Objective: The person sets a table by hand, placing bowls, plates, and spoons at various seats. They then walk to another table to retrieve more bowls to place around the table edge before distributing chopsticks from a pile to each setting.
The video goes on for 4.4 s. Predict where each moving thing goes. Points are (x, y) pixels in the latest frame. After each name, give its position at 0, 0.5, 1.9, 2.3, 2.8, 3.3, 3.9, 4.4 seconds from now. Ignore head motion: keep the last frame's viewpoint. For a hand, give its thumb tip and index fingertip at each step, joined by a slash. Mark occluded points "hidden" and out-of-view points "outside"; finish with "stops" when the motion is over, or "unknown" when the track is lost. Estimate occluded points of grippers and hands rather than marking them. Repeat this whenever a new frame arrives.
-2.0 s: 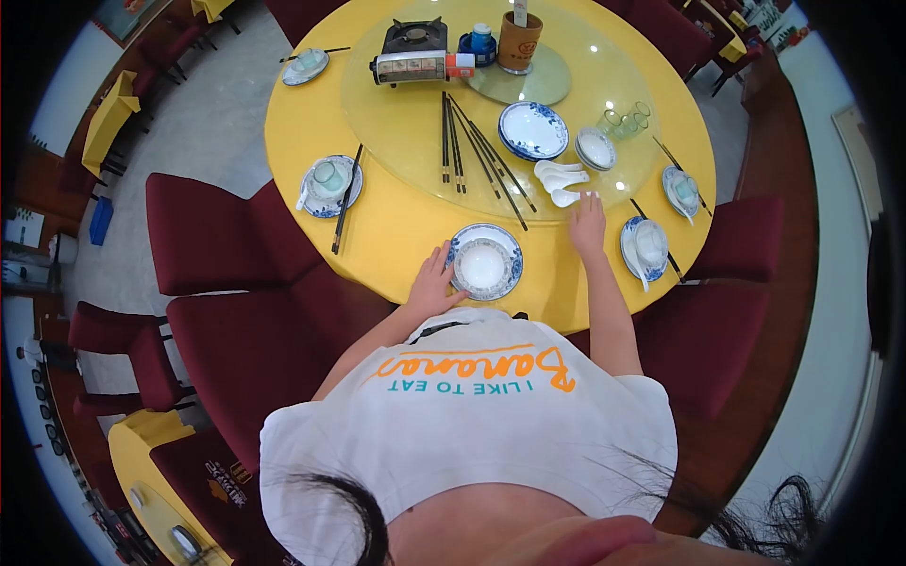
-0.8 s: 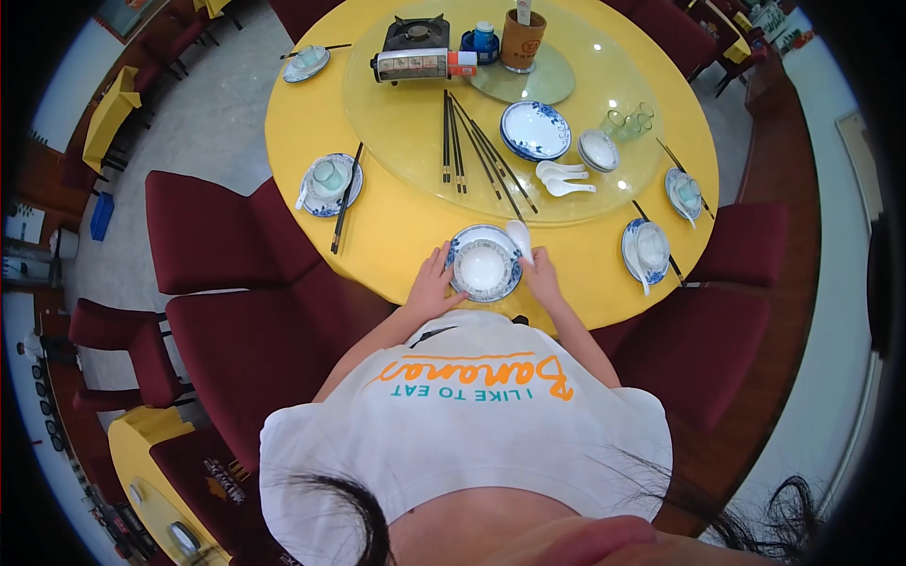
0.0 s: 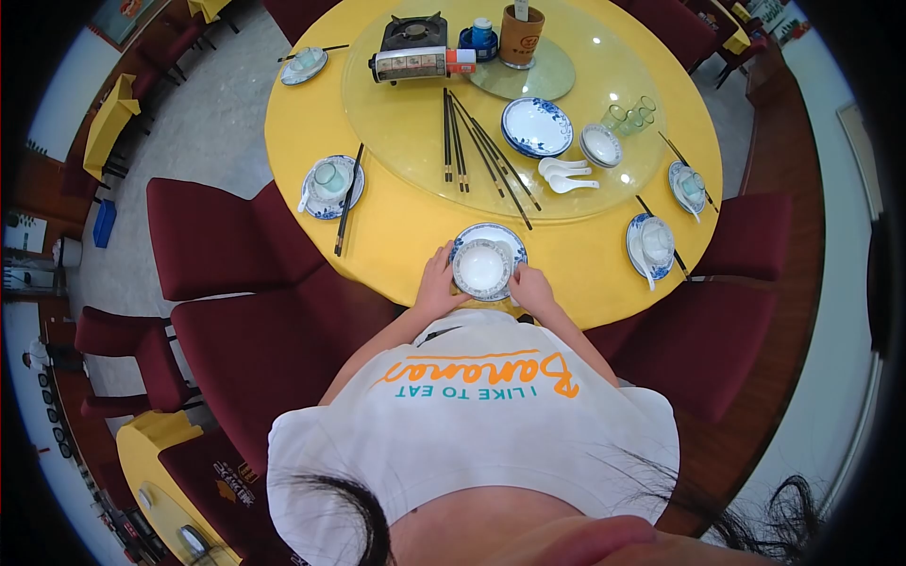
pair of black chopsticks: (494, 164) (497, 168) (449, 167) (439, 206) (413, 188) (417, 237) (429, 241) (448, 247)
left hand: (470, 295)/(461, 256) (468, 295)/(460, 256) (438, 237)/(431, 225) (430, 195)/(459, 201) (394, 185)/(427, 205) (428, 230)/(420, 260) (444, 229)/(440, 246) (459, 245)/(455, 233)
right hand: (512, 276)/(519, 279) (521, 226)/(531, 215) (469, 204)/(465, 194) (452, 245)/(451, 236) (450, 249)/(445, 238) (489, 239)/(489, 224) (476, 263)/(481, 234) (475, 267)/(480, 236)

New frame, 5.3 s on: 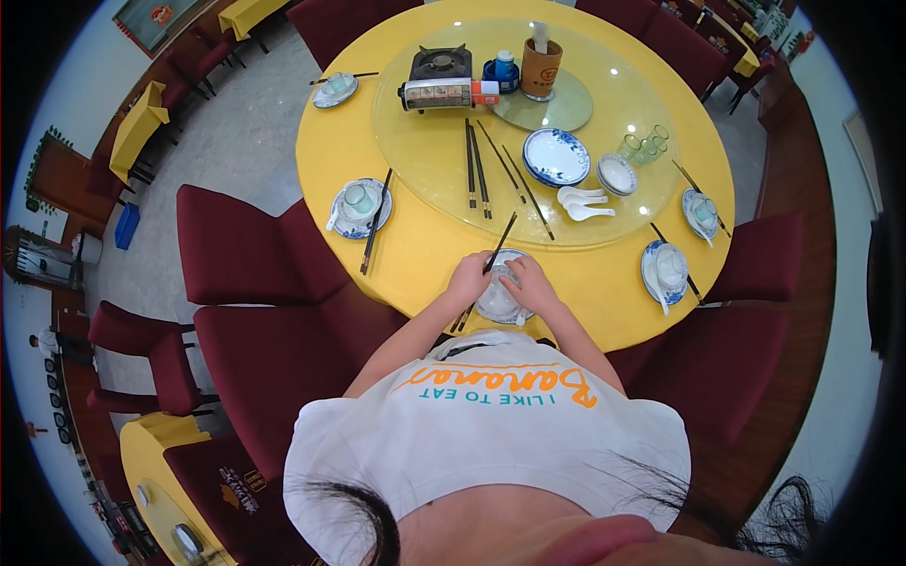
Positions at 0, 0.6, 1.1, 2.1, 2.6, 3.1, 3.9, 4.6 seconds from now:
green drinking glass: (628, 146) (628, 146) (628, 146) (628, 146) (629, 145) (629, 143) (638, 152) (497, 278)
left hand: (489, 273)/(490, 253) (476, 273)/(473, 258) (473, 274)/(476, 268) (465, 264)/(461, 276) stops
right hand: (504, 280)/(509, 263) (516, 280)/(510, 265) (515, 283)/(510, 265) (608, 169)/(628, 146) (611, 162)/(619, 154) (632, 152)/(635, 141) (642, 152)/(642, 152) (510, 284)/(509, 277)

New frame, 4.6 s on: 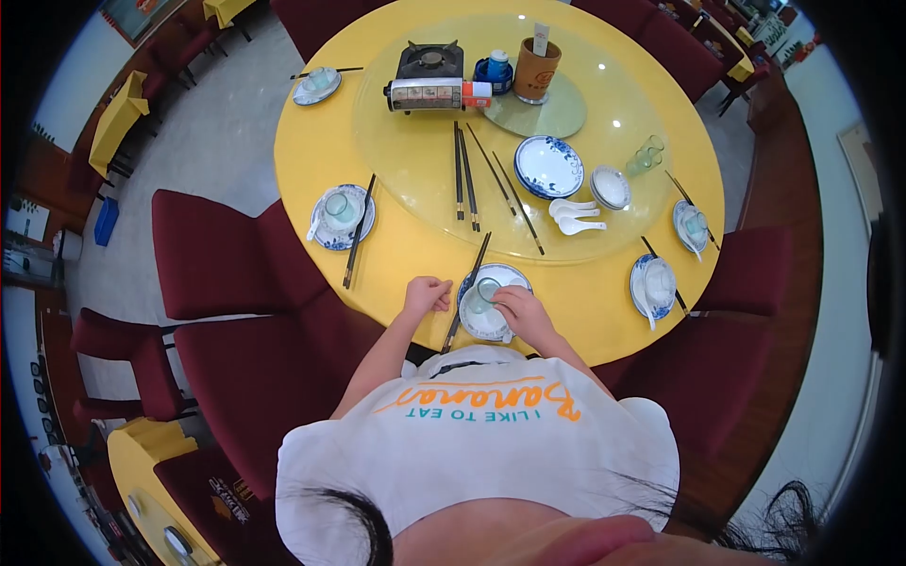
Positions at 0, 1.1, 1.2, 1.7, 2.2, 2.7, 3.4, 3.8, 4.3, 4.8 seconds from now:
left hand: (451, 282)/(448, 294) (446, 289)/(445, 293) (447, 292)/(447, 294) (458, 301)/(454, 302) (459, 300)/(459, 292) (467, 302)/(466, 295) (468, 296)/(466, 297) (462, 298)/(461, 299) (437, 289)/(442, 293) (461, 306)/(457, 313)
right hand: (499, 307)/(499, 300) (509, 316)/(505, 310) (524, 303)/(525, 294) (524, 313)/(529, 308) (526, 314)/(529, 307) (532, 320)/(535, 316) (546, 352)/(544, 346) (545, 349)/(543, 345) (548, 346)/(544, 342) (543, 300)/(550, 290)

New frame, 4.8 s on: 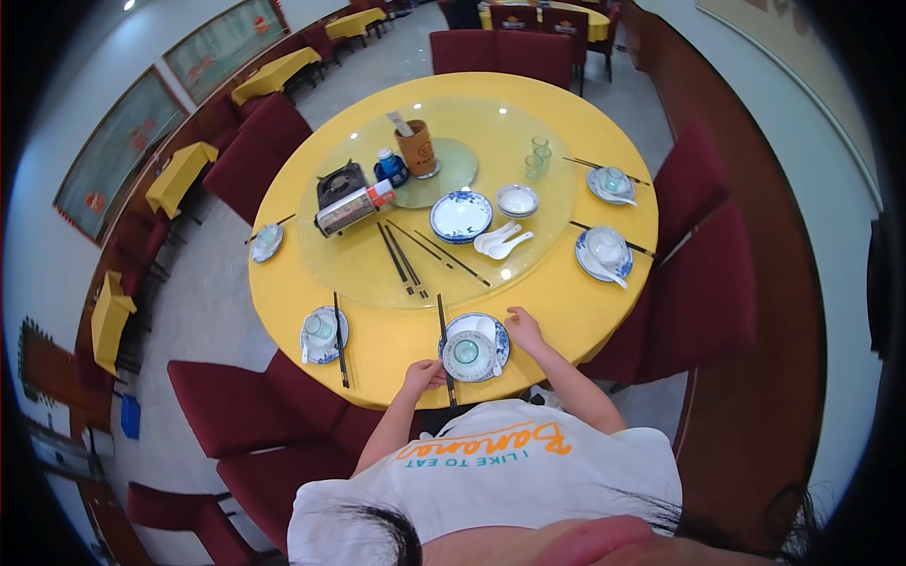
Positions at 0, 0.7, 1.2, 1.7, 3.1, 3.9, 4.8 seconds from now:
right hand: (508, 321)/(511, 309) (488, 308)/(474, 291) (495, 304)/(481, 288) (511, 294)/(503, 275) (483, 305)/(468, 290) (507, 295)/(492, 278) (505, 298)/(501, 276)

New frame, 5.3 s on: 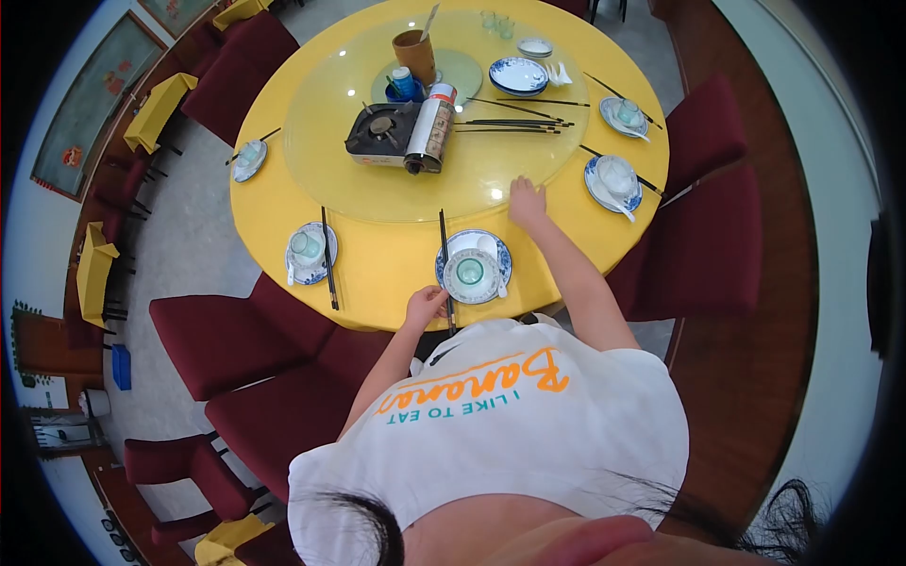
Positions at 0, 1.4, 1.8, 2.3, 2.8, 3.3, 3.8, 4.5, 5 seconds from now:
left hand: (447, 291)/(445, 293) (445, 287)/(445, 296) (434, 282)/(441, 292) (429, 279)/(438, 290) (423, 287)/(432, 290) (401, 399)/(409, 400) (447, 521)/(455, 520) (566, 363)/(561, 369) (771, 328)/(771, 322)
right hand: (515, 202)/(517, 182) (527, 199)/(537, 181) (516, 223)/(513, 197) (616, 335)/(632, 323) (597, 419)/(596, 417) (607, 359)/(602, 356) (572, 434)/(577, 434) (696, 412)/(693, 410) (703, 426)/(697, 429)

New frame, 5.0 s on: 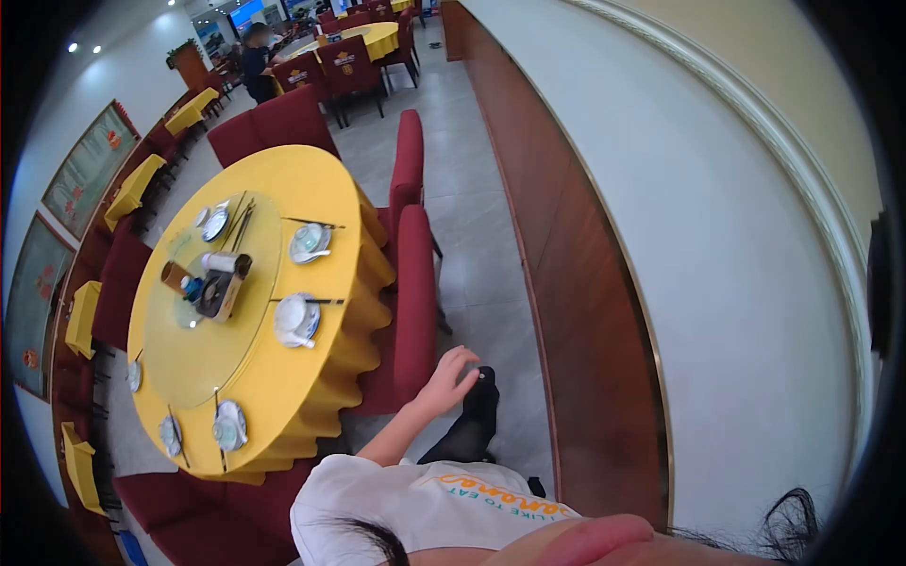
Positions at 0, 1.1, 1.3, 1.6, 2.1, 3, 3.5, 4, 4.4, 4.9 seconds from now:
left hand: (480, 376)/(480, 368) (431, 205)/(403, 188) (428, 205)/(400, 192) (423, 203)/(398, 193) (418, 209)/(397, 211) (392, 168)/(402, 176) (388, 162)/(399, 170) (383, 159)/(382, 157) (317, 171)/(311, 186) (309, 164)/(304, 183)
right hand: (565, 466)/(566, 469) (557, 251)/(560, 262) (557, 238)/(556, 252) (531, 210)/(535, 218) (464, 135)/(470, 138) (479, 114)/(480, 119) (408, 117)/(414, 118) (322, 154)/(323, 157) (277, 148)/(279, 150) (242, 188)/(245, 193)

